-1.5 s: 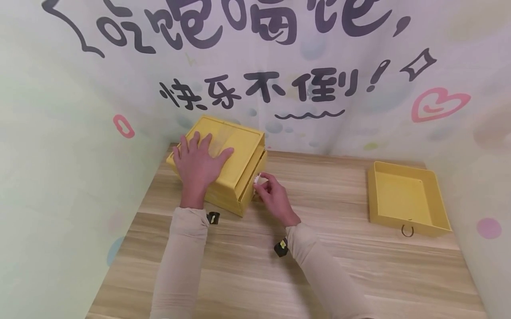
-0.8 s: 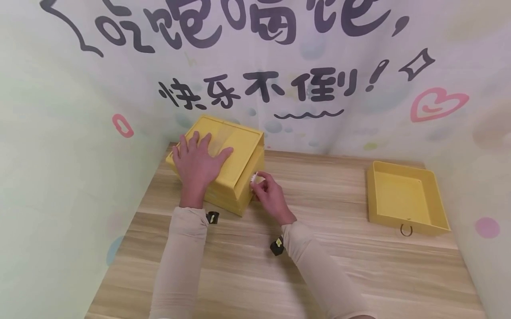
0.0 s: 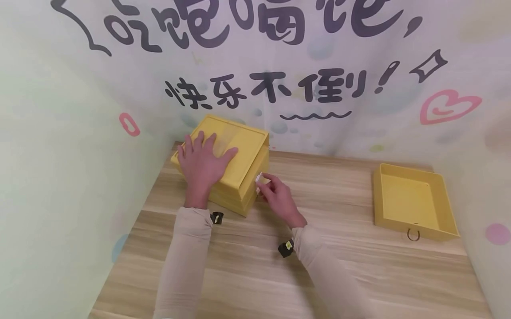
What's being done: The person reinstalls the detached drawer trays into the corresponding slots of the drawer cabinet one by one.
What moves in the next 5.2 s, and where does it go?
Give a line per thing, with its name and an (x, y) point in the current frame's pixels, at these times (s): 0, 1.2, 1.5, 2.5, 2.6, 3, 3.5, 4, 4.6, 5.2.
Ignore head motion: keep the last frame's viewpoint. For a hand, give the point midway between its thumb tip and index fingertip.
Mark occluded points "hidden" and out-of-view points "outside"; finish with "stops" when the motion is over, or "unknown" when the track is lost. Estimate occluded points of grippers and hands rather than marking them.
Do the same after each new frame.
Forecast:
right hand: (260, 179) (363, 196) (384, 207) (411, 226) (411, 226) (406, 227) (405, 232) (403, 230) (408, 228) (408, 227)

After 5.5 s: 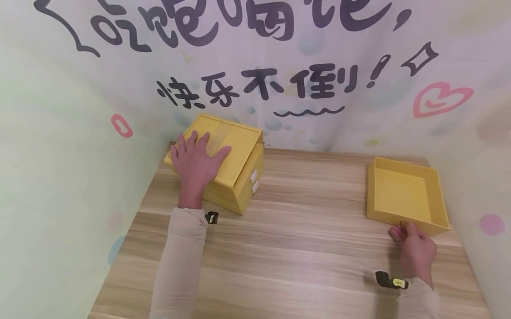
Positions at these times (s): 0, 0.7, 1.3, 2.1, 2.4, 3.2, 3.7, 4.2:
yellow drawer with black loop handle: (406, 195) (409, 194) (409, 195) (388, 193) (374, 196) (365, 189) (355, 188) (344, 187)
right hand: (403, 223) (408, 221) (407, 218) (405, 218) (401, 217) (400, 206) (395, 200) (382, 193)

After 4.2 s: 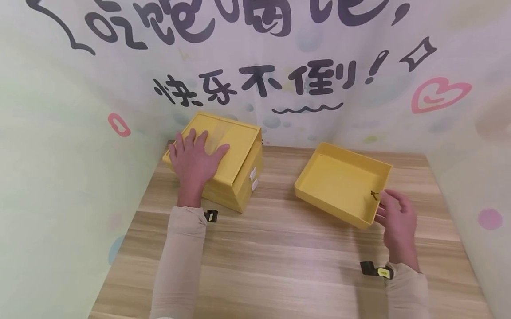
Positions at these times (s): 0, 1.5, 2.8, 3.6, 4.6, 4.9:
yellow drawer with black loop handle: (343, 184) (296, 172) (283, 169) (273, 167) (263, 166) (261, 165)
right hand: (381, 190) (335, 175) (322, 171) (310, 171) (289, 173) (284, 173)

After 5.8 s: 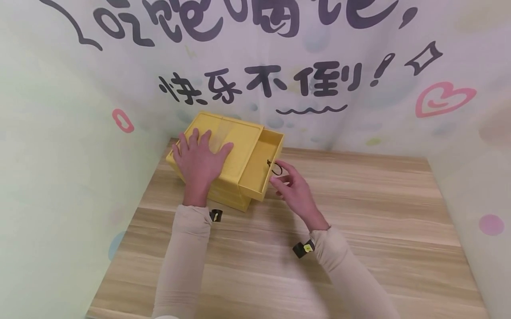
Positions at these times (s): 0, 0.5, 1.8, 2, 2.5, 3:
right hand: (272, 170) (265, 169) (253, 166) stops

